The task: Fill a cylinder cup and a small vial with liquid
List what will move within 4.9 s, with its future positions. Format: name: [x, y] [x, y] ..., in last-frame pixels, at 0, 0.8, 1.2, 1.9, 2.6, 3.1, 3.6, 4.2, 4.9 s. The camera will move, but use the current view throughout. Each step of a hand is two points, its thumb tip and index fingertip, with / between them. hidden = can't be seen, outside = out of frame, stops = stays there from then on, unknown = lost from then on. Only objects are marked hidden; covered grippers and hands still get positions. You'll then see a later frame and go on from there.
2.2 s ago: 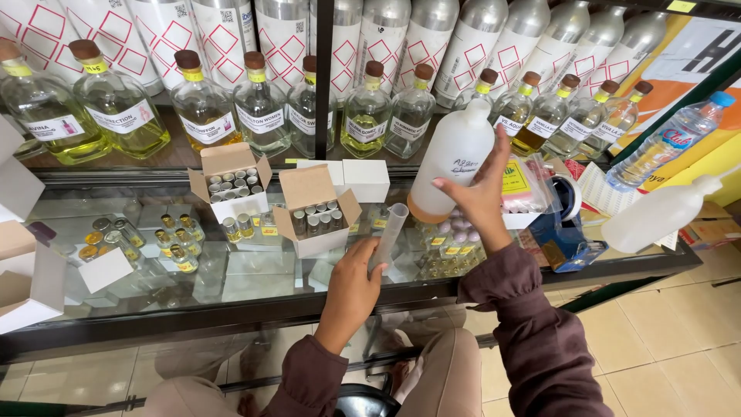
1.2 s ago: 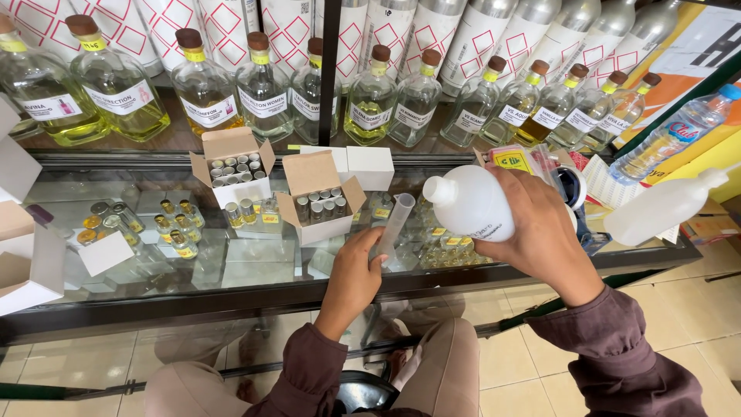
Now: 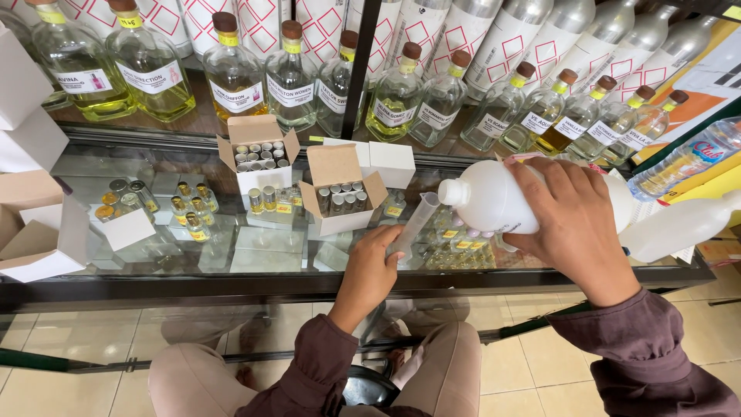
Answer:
right hand: [509, 235]/[511, 162] [507, 229]/[508, 159] [504, 229]/[508, 158] [513, 232]/[508, 157] [511, 230]/[507, 156] [512, 218]/[508, 157] [513, 219]/[507, 157] [509, 220]/[507, 157] [515, 229]/[508, 157]

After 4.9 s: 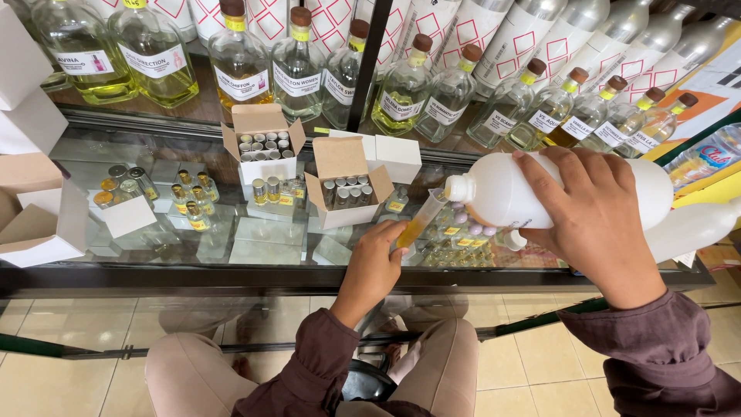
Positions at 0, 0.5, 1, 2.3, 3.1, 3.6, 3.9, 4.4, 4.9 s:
large white plastic bottle: [553, 191] [552, 191] [553, 191] [525, 181] [508, 149] [493, 165] stops
clear plastic measuring cylinder: [420, 221] [421, 220] [420, 219] [421, 219] [434, 218] [455, 211] [448, 222] stops
small glass vial: hidden hidden hidden hidden hidden hidden hidden [322, 206] [340, 225]
left hand: [402, 250]/[412, 224] [403, 250]/[411, 224] [403, 250]/[411, 225] [403, 244]/[411, 220] [412, 245]/[415, 223] [434, 234]/[433, 212] [432, 243]/[415, 206] [311, 222]/[324, 205] [346, 225]/[342, 211]
right hand: [525, 228]/[523, 154] [520, 228]/[522, 154] [524, 228]/[522, 154] [495, 200]/[554, 153] [480, 152]/[545, 130] [548, 172]/[595, 155] [576, 251]/[616, 231] [340, 207]/[332, 210] [353, 207]/[358, 210]

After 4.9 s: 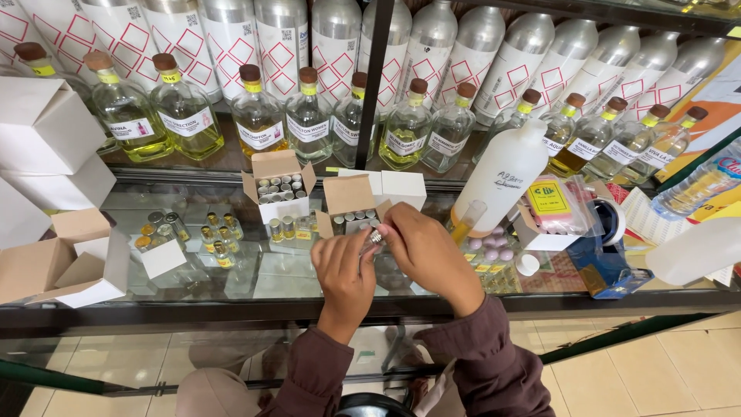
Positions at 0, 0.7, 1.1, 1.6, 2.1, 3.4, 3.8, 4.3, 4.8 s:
small glass vial: [368, 244] [389, 279] [389, 268] [393, 270] [396, 278] [399, 283] [399, 285] [399, 277] [391, 270]
silver vial cap: [376, 236] [398, 269] [419, 271] [413, 272] stops
small white roller-ball plug: hidden hidden [400, 256] [408, 262] [406, 274] [410, 278] [414, 280] [419, 282] [423, 284]
left hand: [374, 243]/[370, 231] [387, 272]/[395, 299] [394, 267]/[403, 263] [404, 272]/[402, 257] [402, 278]/[410, 273] [405, 277]/[413, 273] [407, 281]/[416, 277] [393, 276]/[405, 273] [397, 274]/[393, 264]
right hand: [379, 227]/[384, 230] [399, 267]/[395, 263] [414, 274]/[419, 266] [422, 271]/[428, 265] [404, 256]/[415, 295] [417, 254]/[425, 292] [429, 258]/[426, 296] [502, 264]/[479, 288] [422, 286]/[421, 277]

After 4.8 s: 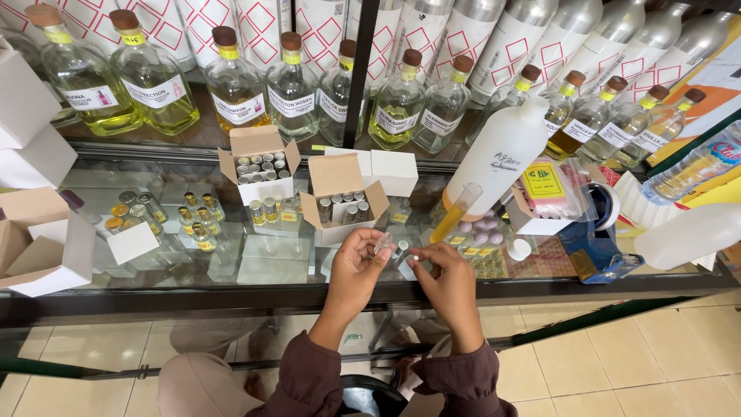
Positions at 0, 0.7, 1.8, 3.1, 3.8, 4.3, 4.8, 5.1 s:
clear plastic measuring cylinder: [455, 213] [455, 213] [437, 240] [431, 240] stops
left hand: [389, 248]/[384, 239] [396, 253]/[394, 237] [401, 252]/[396, 235] stops
right hand: [413, 261]/[412, 252] [487, 221]/[499, 203] [429, 248]/[431, 230] [430, 248]/[428, 237] stops

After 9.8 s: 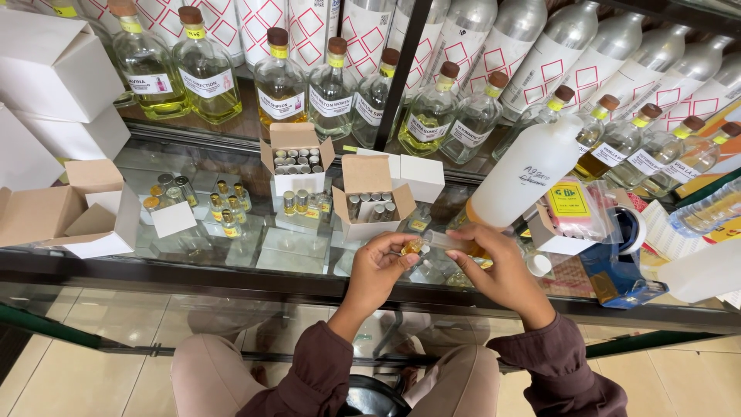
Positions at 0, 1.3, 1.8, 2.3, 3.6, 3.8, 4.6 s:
clear plastic measuring cylinder: [450, 243] [494, 221] stops
small white roller-ball plug: hidden hidden hidden [447, 265] [422, 249] hidden hidden
left hand: [421, 256]/[418, 237] [426, 255]/[417, 237] [429, 258]/[420, 241] [428, 261]/[420, 243] [427, 257]/[418, 243] [430, 261]/[419, 245] [430, 265]/[417, 253]
right hand: [450, 252]/[449, 239] [487, 218]/[512, 207] [447, 264]/[455, 258] [446, 266]/[446, 257] [420, 243]/[425, 235] [423, 247]/[425, 244] [421, 252]/[404, 253]

